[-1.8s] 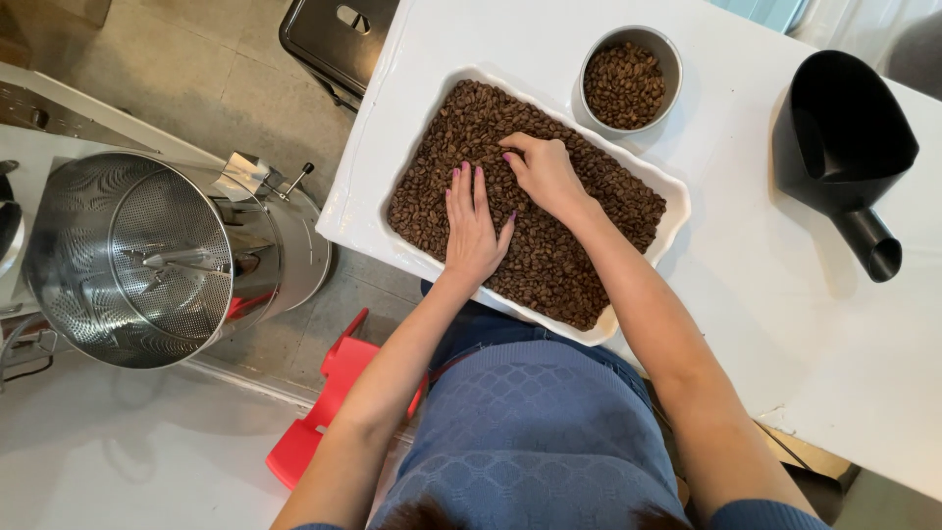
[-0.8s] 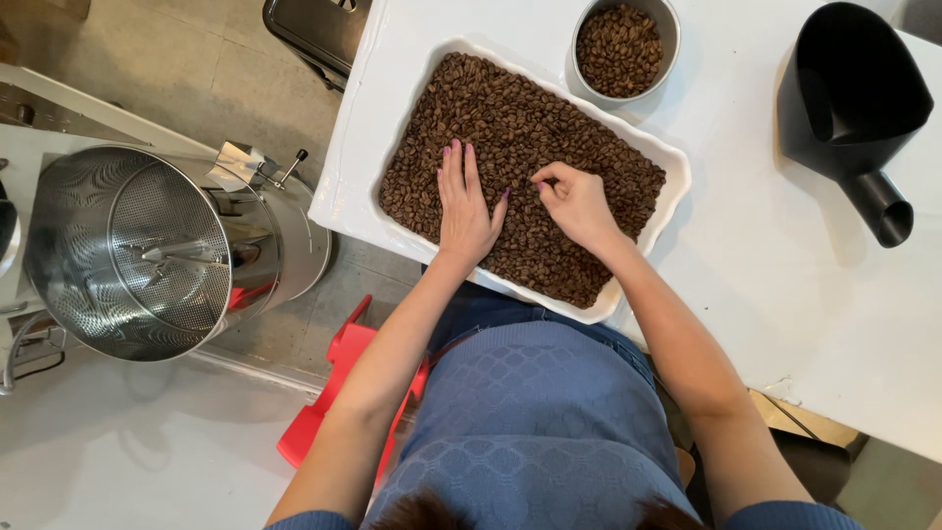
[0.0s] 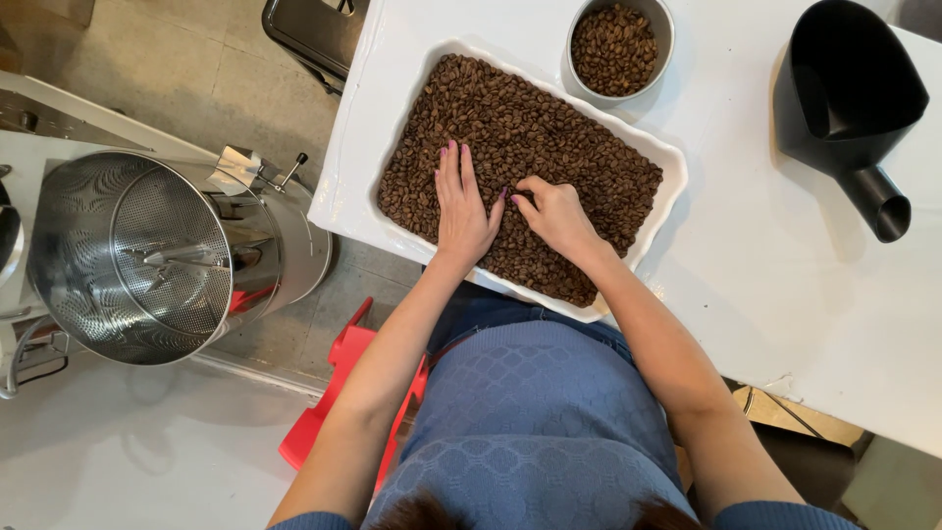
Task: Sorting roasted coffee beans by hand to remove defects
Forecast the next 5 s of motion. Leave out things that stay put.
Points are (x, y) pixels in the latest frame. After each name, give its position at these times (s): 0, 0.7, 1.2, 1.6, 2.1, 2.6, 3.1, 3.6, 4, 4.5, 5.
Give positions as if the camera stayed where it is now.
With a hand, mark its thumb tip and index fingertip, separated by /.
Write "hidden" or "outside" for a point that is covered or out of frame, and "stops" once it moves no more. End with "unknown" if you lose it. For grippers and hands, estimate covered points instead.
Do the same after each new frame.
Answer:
left hand: (500, 194)/(466, 144) (501, 194)/(467, 145) (495, 193)/(484, 137) (499, 202)/(487, 179) (504, 151)/(494, 161) (488, 202)/(491, 180) (446, 171)/(443, 158) (447, 167)/(447, 162) (534, 222)/(541, 216) (511, 240)/(459, 188) (507, 266)/(438, 183)
right hand: (521, 198)/(515, 191) (556, 172)/(549, 181) (614, 57)/(597, 36) (599, 191)/(591, 179) (552, 169)/(564, 171) (555, 215)/(553, 197) (553, 211)/(553, 197) (555, 209)/(555, 197) (542, 190)/(520, 189) (638, 87)/(621, 61) (577, 141)/(562, 123)

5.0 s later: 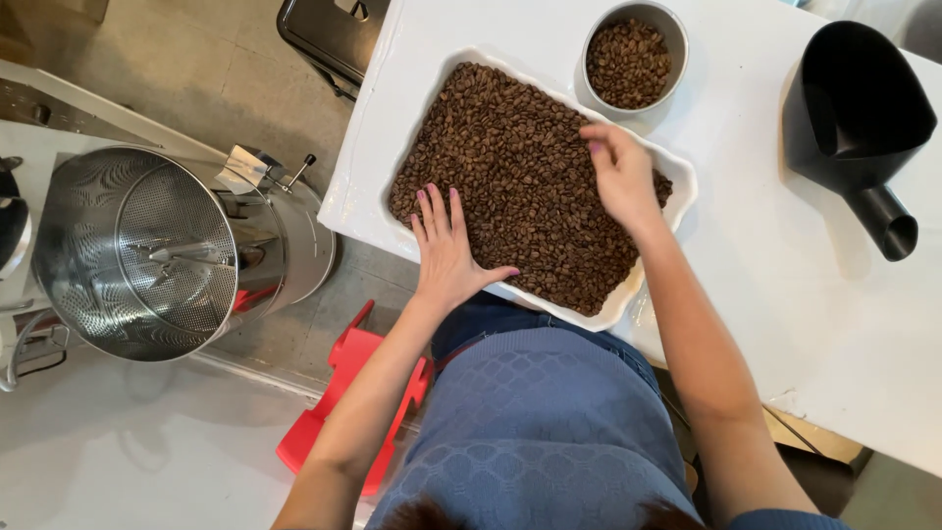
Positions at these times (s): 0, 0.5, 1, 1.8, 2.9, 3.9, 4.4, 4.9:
left hand: (517, 271)/(452, 186) (516, 258)/(453, 179) (511, 243)/(457, 175) stops
right hand: (593, 150)/(578, 131) (553, 167)/(556, 161) (505, 154)/(500, 126) (512, 212)/(506, 203) (498, 221)/(488, 216) (525, 208)/(507, 218) (503, 231)/(497, 228) (533, 211)/(518, 221)

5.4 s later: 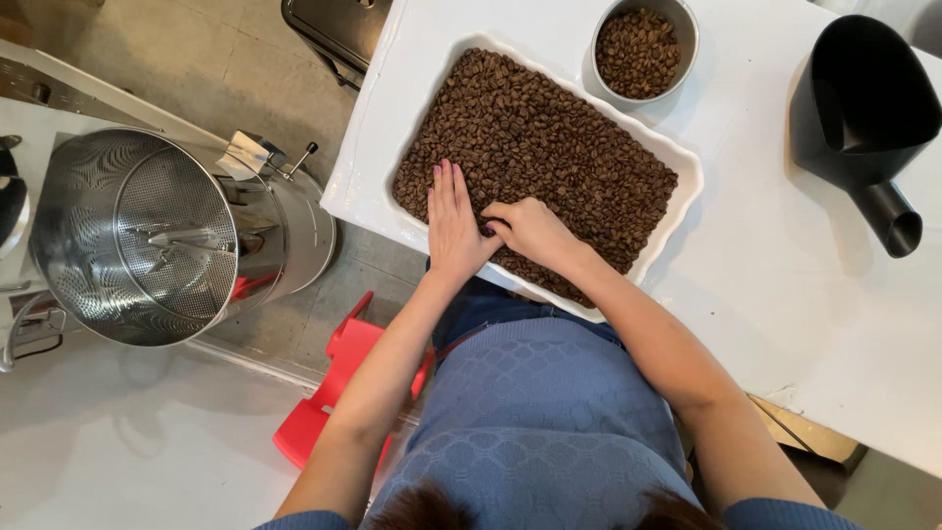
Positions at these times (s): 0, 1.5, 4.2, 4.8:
left hand: (500, 227)/(457, 166) (527, 220)/(489, 168) unknown
right hand: (492, 222)/(482, 216) (599, 179)/(604, 174) (642, 66)/(642, 51) (581, 161)/(583, 174)

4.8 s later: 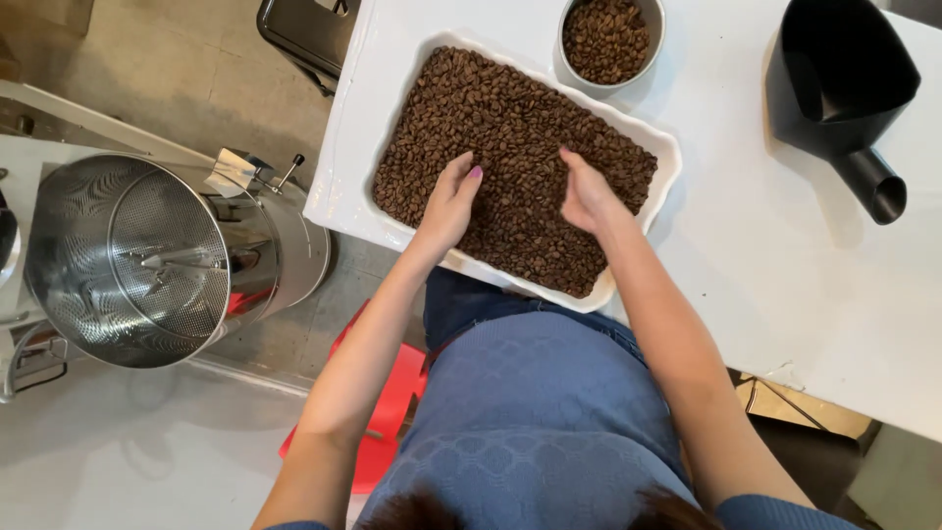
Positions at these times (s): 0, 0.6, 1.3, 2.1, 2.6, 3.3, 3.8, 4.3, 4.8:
left hand: (482, 167)/(472, 156) (490, 134)/(482, 141) (470, 146)/(472, 155) (469, 149)/(471, 156) (469, 153)/(473, 155) (470, 151)/(473, 152) (469, 148)/(472, 155) (470, 139)/(470, 151) (462, 156)/(477, 152)
right hand: (559, 149)/(565, 162) (509, 166)/(514, 150) (524, 172)/(515, 150) (509, 188)/(505, 175) (512, 189)/(509, 179) (527, 190)/(522, 183) (543, 163)/(540, 166) (519, 171)/(514, 164) (571, 89)/(566, 93)

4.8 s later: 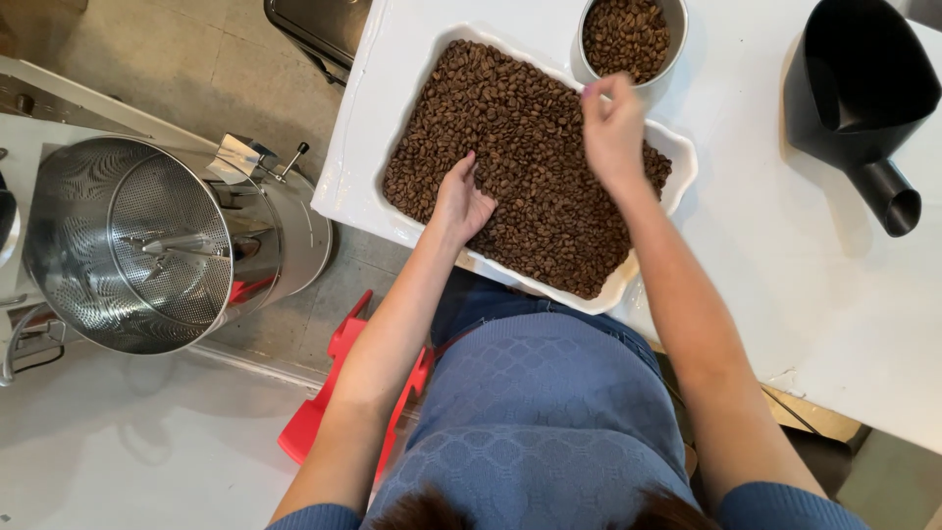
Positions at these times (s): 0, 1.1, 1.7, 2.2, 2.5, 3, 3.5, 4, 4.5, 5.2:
left hand: (475, 155)/(489, 151) (480, 141)/(481, 152) (477, 150)/(482, 151) (474, 154)/(480, 157) (473, 156)/(476, 161) (472, 159)/(475, 164) (474, 152)/(477, 159) stops
right hand: (589, 91)/(584, 95) (510, 188)/(502, 182) (516, 150)/(503, 143) (495, 144)/(491, 142) (487, 145)/(486, 140) (489, 145)/(483, 138) (508, 130)/(490, 140) (483, 148)/(476, 145) (487, 148)/(489, 149) (579, 101)/(560, 114)

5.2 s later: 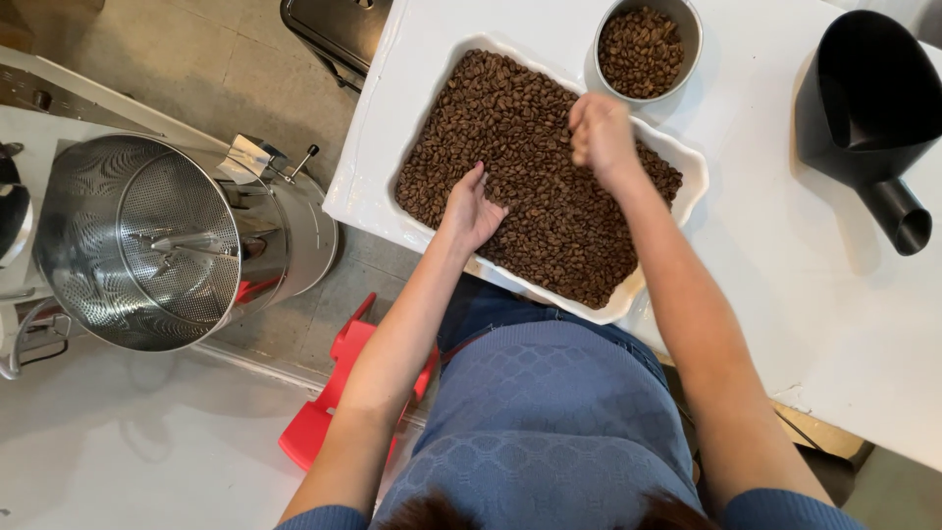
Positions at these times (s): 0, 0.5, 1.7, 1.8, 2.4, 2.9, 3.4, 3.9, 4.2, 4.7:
left hand: (484, 158)/(491, 165) (472, 170)/(492, 176) (459, 168)/(481, 170) (458, 166)/(481, 169) (458, 168)/(481, 170) (457, 169)/(484, 168) (460, 172)/(487, 171) (485, 185)/(486, 172) (514, 207)/(499, 189) (506, 199)/(498, 186)
right hand: (593, 111)/(573, 123) (607, 70)/(595, 60) (501, 161)/(500, 164) (509, 156)/(508, 161) (496, 163)/(483, 164) (495, 170)/(493, 171) (639, 42)/(637, 34) (622, 159)/(618, 145) (602, 196)/(603, 178) (556, 165)/(549, 156)

